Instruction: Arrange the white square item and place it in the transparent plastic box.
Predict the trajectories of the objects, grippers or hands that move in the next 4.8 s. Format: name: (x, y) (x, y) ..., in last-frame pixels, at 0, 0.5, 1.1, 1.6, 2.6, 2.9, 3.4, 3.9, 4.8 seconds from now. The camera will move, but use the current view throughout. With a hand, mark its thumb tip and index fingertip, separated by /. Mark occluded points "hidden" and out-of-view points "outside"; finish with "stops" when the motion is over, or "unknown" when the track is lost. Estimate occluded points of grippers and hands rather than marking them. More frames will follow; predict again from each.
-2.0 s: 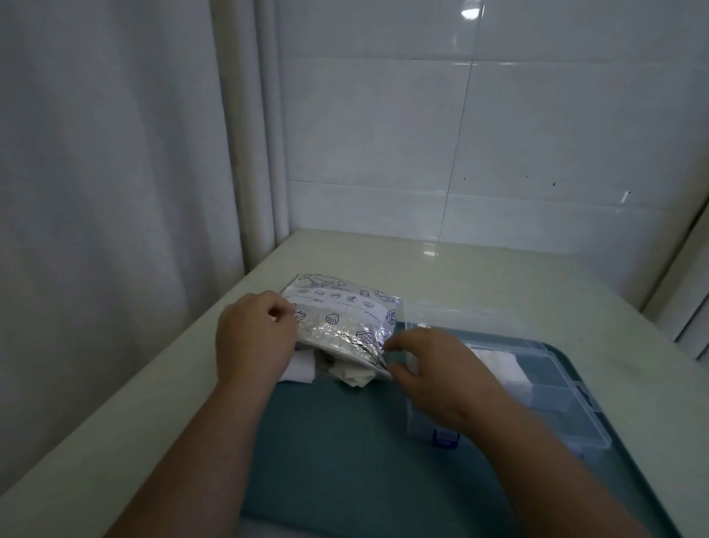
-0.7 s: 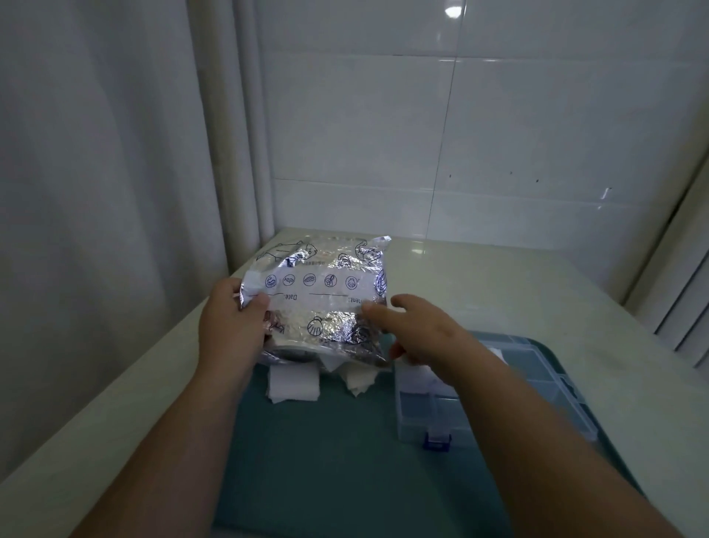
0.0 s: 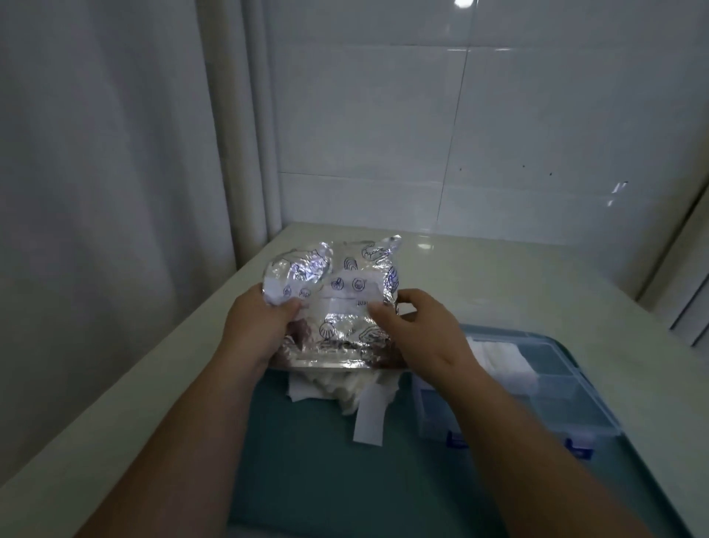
silver printed plastic bag: (335, 305) (351, 293) (352, 308) (364, 309) stops
stack of white square pads: (352, 388) (352, 388) (352, 388) (389, 401) (398, 407) (398, 407) (400, 408) (405, 365) (397, 323)
single white pad: (371, 414) (371, 414) (371, 414) (371, 414) (371, 414) (371, 414) (371, 414) (371, 414) (447, 353)
left hand: (300, 296)/(299, 291) (304, 309)/(299, 294) (294, 296)/(285, 285) (367, 358)/(384, 348) (356, 389)/(361, 368) (371, 406)/(394, 361) (383, 414)/(390, 367) (381, 377)/(375, 344) (378, 335)/(359, 319)
right hand: (370, 302)/(384, 301) (395, 303)/(405, 282) (407, 313)/(399, 311) (420, 350)/(404, 345) (390, 386)/(386, 369) (401, 379)/(394, 372) (396, 386)/(397, 383) (432, 347)/(415, 336) (429, 333)/(427, 312)

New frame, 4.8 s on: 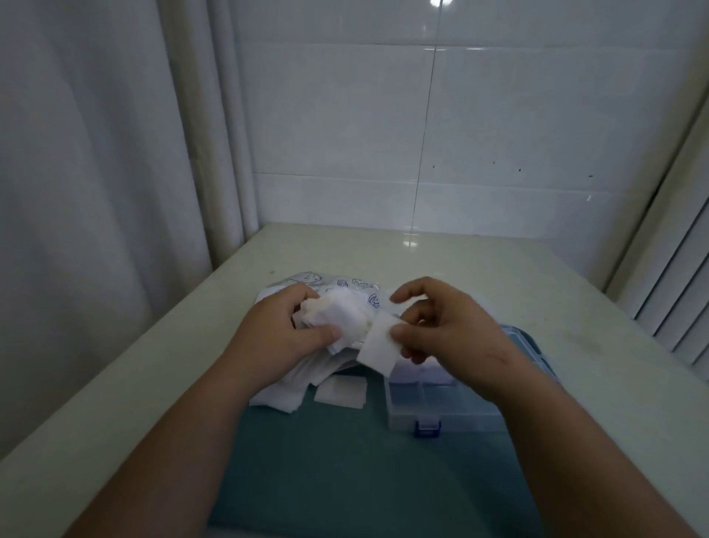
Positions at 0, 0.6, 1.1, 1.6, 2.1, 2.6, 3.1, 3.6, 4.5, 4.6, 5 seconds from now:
stack of white square pads: (337, 316) (374, 290) (389, 305) (402, 296) (398, 324) (402, 355) (404, 349) (404, 349) (405, 354) (404, 356) (411, 335)
single white pad: (381, 343) (407, 303) (397, 300) (410, 290) hidden hidden hidden hidden hidden hidden hidden
left hand: (342, 330)/(325, 316) (381, 301)/(376, 292) (389, 314)/(382, 302) (365, 312)/(380, 293) (373, 324)/(390, 288) (375, 312)/(389, 307) (385, 297)/(397, 323) (376, 304)/(395, 316) (380, 307)/(391, 314) (373, 316)/(390, 310) (396, 300)/(400, 307)
right hand: (392, 327)/(389, 307) (410, 316)/(415, 318) (399, 308)/(408, 292) (420, 297)/(419, 290) (405, 320)/(411, 299) (404, 363)/(400, 335) (399, 371)/(399, 330) (393, 370)/(395, 338) (396, 346)/(409, 329) (396, 354)/(410, 331) (403, 335)/(423, 310)

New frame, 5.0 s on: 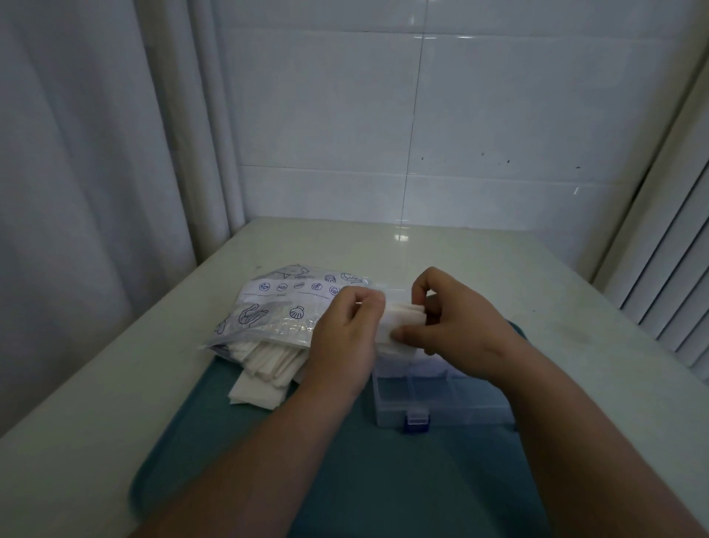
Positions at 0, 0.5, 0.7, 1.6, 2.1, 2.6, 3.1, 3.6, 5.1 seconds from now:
silver printed plastic bag: (284, 308) (284, 308) (284, 308) (284, 308) (284, 308) (284, 308) (284, 308) (284, 308) (302, 296)
stack of white square pads: (399, 328) (428, 307) (457, 301) (501, 338) (500, 345) (504, 352) (506, 358) (504, 352) (504, 352)
left hand: (383, 292)/(388, 300) (414, 294)/(401, 269) (441, 295)/(420, 275) (484, 325)/(483, 313) (487, 339)/(482, 318) (480, 349)/(467, 341) (490, 344)/(477, 334) (454, 312)/(474, 308) (308, 333)/(291, 333)
right hand: (391, 328)/(411, 303) (435, 302)/(446, 289) (464, 298)/(470, 297) (511, 324)/(507, 320) (504, 341)/(513, 335) (506, 349)/(504, 338) (506, 353)/(523, 342) (509, 329)/(505, 312) (348, 334)/(342, 339)

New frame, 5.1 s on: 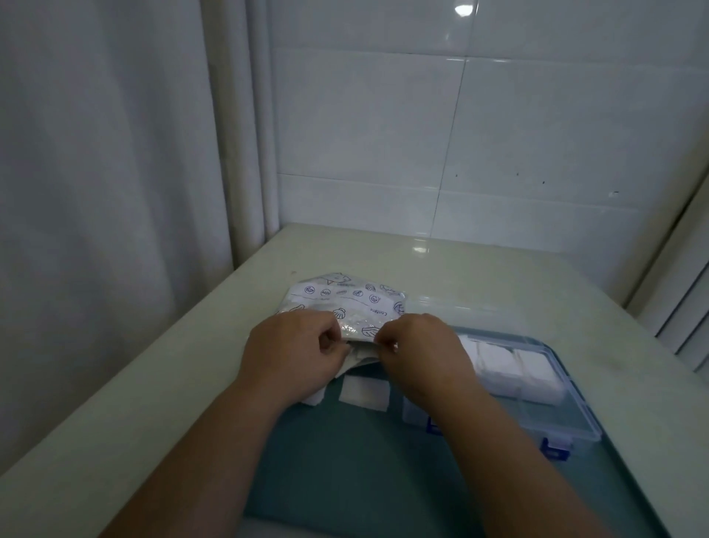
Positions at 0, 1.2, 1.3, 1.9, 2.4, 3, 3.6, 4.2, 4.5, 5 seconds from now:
silver printed plastic bag: (341, 304) (347, 302) (347, 302) (360, 307) (340, 310) stops
stack of white square pads: hidden (329, 340) (330, 340) (332, 317) (369, 304) (416, 320) (416, 348) (423, 347) (422, 352) (423, 339)
left hand: (349, 340)/(334, 338) (325, 352)/(323, 311) (325, 355)/(324, 310) (324, 324)/(339, 302) (362, 291)/(370, 274) (398, 320)/(397, 309) (404, 288)/(420, 303) (408, 305)/(412, 317) (406, 302)/(415, 325) (393, 294)/(420, 306)
right hand: (387, 344)/(379, 347) (372, 340)/(365, 346) (373, 341)/(366, 346) (369, 350)/(365, 346) (431, 302)/(422, 296) (415, 322)/(442, 295) (425, 348)/(424, 321) (418, 364)/(424, 332) (412, 368)/(423, 330) (424, 352)/(431, 330)

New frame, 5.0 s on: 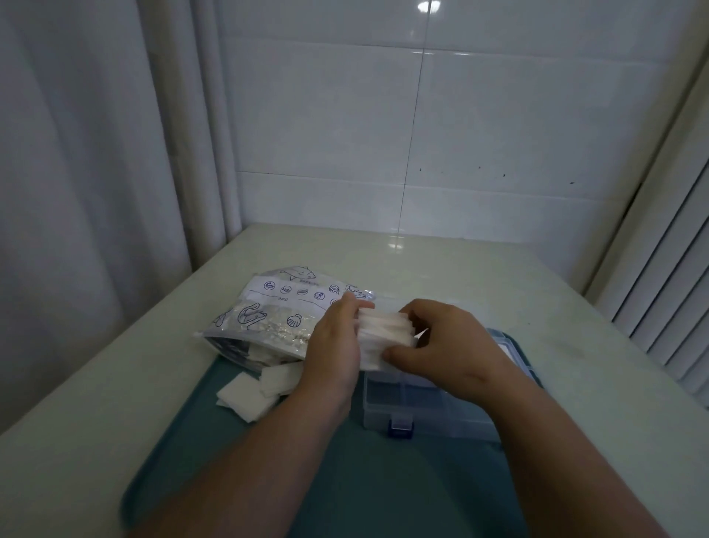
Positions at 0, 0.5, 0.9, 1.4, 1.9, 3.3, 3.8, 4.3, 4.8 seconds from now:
stack of white square pads: (383, 338) (382, 351) (386, 351) (386, 348) (384, 349) (392, 328) (392, 365) (390, 380) (388, 391)
left hand: (350, 293)/(379, 304) (359, 313)/(375, 310) (362, 295)/(381, 317) (364, 298)/(381, 317) (364, 297)/(379, 322) (375, 315)/(366, 295) (389, 334)/(364, 335) (375, 355)/(376, 356) (374, 370)/(373, 369)
right hand: (383, 351)/(391, 328) (374, 373)/(381, 319) (383, 368)/(389, 349) (378, 375)/(381, 339) (382, 363)/(383, 321) (387, 333)/(407, 310) (396, 350)/(410, 343) (396, 370)/(409, 364) (398, 384)/(407, 375)

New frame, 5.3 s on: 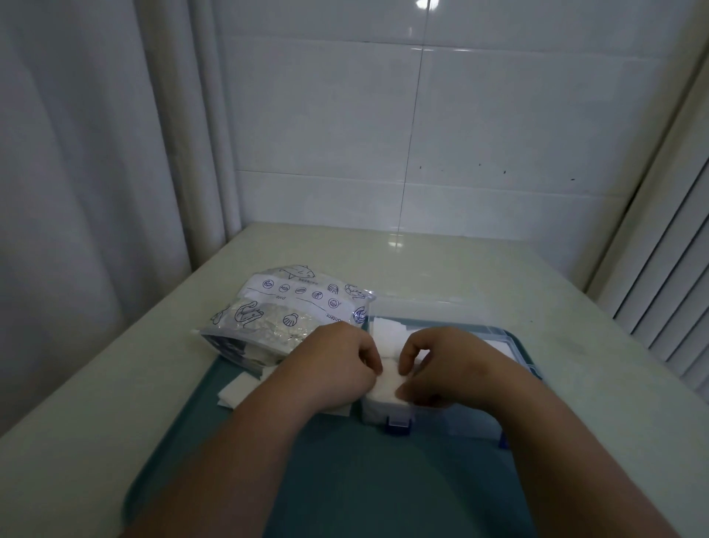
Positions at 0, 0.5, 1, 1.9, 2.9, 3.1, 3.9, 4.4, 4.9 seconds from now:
silver printed plastic bag: (282, 312) (282, 312) (282, 312) (282, 312) (294, 315) (293, 317) (291, 286) (292, 293) (284, 292)
stack of white square pads: (387, 390) (388, 392) (388, 391) (368, 401) stops
left hand: (370, 370)/(385, 373) (384, 387)/(389, 373) (380, 381)/(387, 369) (350, 334)/(352, 333) (232, 311)/(222, 294) (233, 324)/(242, 306) (236, 295)/(243, 292) (240, 313)/(253, 293) (253, 275)/(260, 275)
right hand: (401, 395)/(405, 378) (395, 400)/(394, 383) (398, 395)/(394, 377) (391, 353)/(389, 356) (330, 343)/(326, 336) (343, 338)/(327, 344) (339, 318)/(354, 281) (332, 330)/(339, 308) (340, 325)/(338, 307)

